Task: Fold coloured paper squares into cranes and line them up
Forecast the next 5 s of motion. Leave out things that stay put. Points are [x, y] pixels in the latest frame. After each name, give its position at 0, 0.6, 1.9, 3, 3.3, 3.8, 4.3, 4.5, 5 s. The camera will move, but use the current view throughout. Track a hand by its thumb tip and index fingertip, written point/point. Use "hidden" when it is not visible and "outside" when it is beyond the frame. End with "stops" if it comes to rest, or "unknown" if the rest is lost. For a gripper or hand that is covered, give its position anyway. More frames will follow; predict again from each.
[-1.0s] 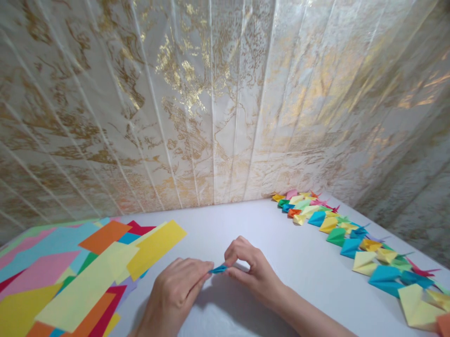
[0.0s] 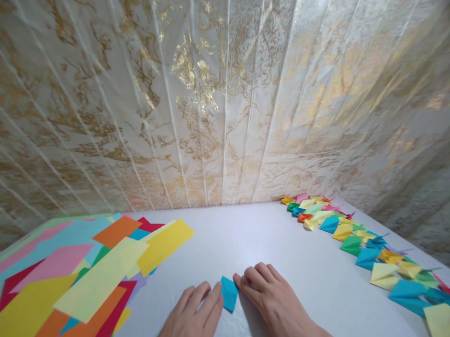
blue folded origami paper: [229, 294] [225, 293] [226, 294] [228, 294] [228, 295] [228, 285] stops
left hand: [208, 306]/[221, 299] [215, 295]/[220, 302] [212, 284]/[214, 293] [212, 286]/[216, 289] [210, 288]/[229, 274] [213, 290]/[217, 287] [215, 297]/[217, 302] [216, 290]/[216, 298] [219, 282]/[216, 290]
right hand: [243, 302]/[232, 278] [232, 298]/[225, 300] [231, 281]/[231, 284] [253, 293]/[233, 276] [249, 291]/[235, 278] [233, 295]/[232, 294] [239, 293]/[231, 296] [236, 286]/[236, 291] [237, 278]/[237, 285]

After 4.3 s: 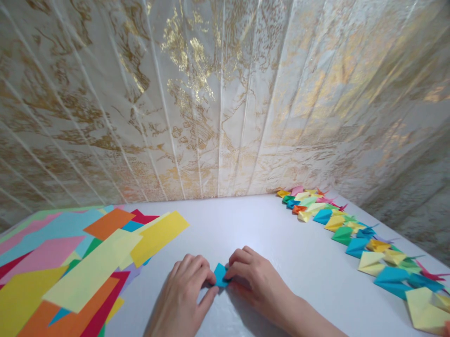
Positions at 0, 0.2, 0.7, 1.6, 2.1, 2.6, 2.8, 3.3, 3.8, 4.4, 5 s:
blue folded origami paper: [220, 275] [221, 273] [221, 272] [219, 272] [224, 273] [219, 268] [217, 264] [223, 255] [218, 265] [211, 260] [222, 268]
left hand: [210, 285]/[212, 290] [211, 279]/[211, 286] [214, 271]/[211, 279] [210, 270]/[220, 266] [215, 275]/[221, 273] [216, 273]/[222, 273] [213, 269]/[216, 271] [221, 261]/[218, 259] [218, 266]/[220, 259] [221, 261]/[223, 267] [222, 274]/[217, 289]
right hand: [233, 281]/[225, 284] [230, 274]/[230, 279] [232, 267]/[231, 274] [225, 270]/[227, 267] [240, 263]/[230, 265] [228, 272]/[221, 270] [231, 268]/[219, 267] [228, 261]/[217, 256] [227, 265]/[205, 261] [227, 263]/[208, 249] [222, 256]/[225, 270]

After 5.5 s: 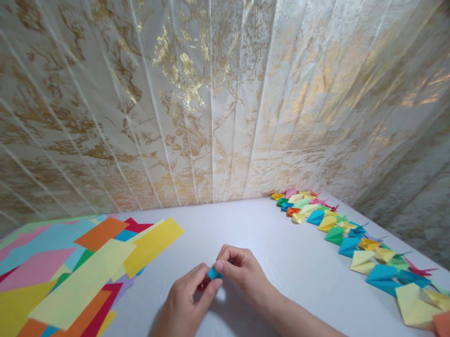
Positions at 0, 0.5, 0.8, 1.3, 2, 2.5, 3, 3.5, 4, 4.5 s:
blue folded origami paper: [214, 272] [215, 272] [218, 271] [212, 264] [210, 269] [210, 270] [211, 271] [214, 267] [214, 272] [213, 262]
left hand: [216, 279]/[210, 295] [215, 281]/[209, 299] [213, 284]/[217, 275] [208, 272]/[207, 267] [206, 271]/[202, 281] [207, 267]/[197, 266] [207, 268]/[196, 264] [208, 266]/[205, 274] [210, 263]/[206, 284] [212, 263]/[207, 284]
right hand: [215, 265]/[222, 275] [211, 276]/[222, 277] [214, 278]/[221, 253] [214, 269]/[213, 263] [214, 270]/[217, 273] [210, 272]/[223, 257] [206, 273]/[215, 277] [210, 267]/[217, 271] [224, 276]/[210, 274] [217, 272]/[207, 272]

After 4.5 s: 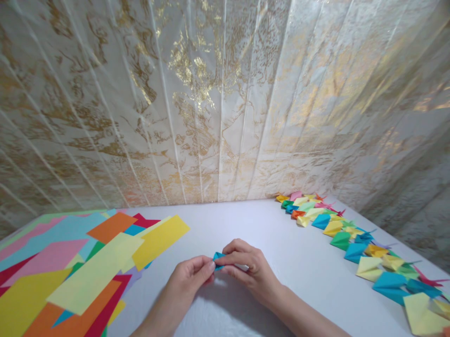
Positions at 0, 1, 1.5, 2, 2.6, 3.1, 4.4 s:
left hand: [218, 260]/[212, 280] [219, 259]/[218, 275] [217, 263]/[218, 277] [216, 263]/[212, 282] [216, 265]/[215, 279] [213, 263]/[216, 265] [218, 265]/[218, 266]
right hand: [223, 268]/[213, 269] [220, 265]/[221, 260] [220, 262]/[228, 268] [221, 263]/[226, 260] [221, 260]/[226, 267] [223, 255]/[225, 255] [225, 254]/[228, 258]

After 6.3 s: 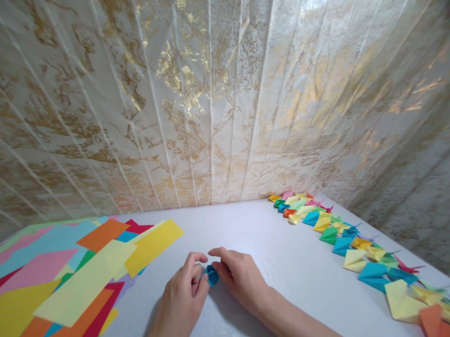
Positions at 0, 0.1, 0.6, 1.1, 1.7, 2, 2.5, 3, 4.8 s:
blue folded origami paper: [212, 275] [211, 273] [210, 275] [209, 273] [217, 278] [282, 231] [301, 226] stops
left hand: [202, 271]/[205, 265] [199, 269]/[204, 263] [199, 273]/[204, 261] [202, 272]/[205, 261] [211, 273]/[213, 265] [216, 278]/[218, 270] [216, 277]/[219, 277] [216, 278]/[220, 278] unknown
right hand: [216, 262]/[208, 256] [218, 262]/[208, 255] [218, 267]/[206, 256] [218, 269]/[208, 254] [217, 271]/[222, 274] [279, 229]/[280, 235] [304, 221]/[301, 226] [301, 216]/[300, 221] [226, 264]/[229, 275]

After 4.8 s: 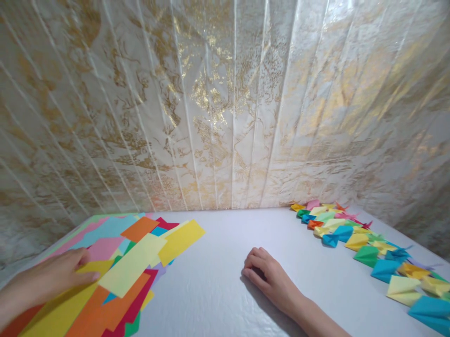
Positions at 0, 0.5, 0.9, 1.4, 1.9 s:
bright yellow paper sheet: [67, 299] [72, 294] [125, 271] [193, 242] [253, 255]
pale yellow paper sheet: [134, 264] [134, 264] [146, 257] [162, 246] [180, 269]
right hand: [246, 268]/[248, 279] [245, 269]/[248, 279] [245, 268]/[248, 279] [244, 266]/[242, 268] [254, 247]/[247, 253]

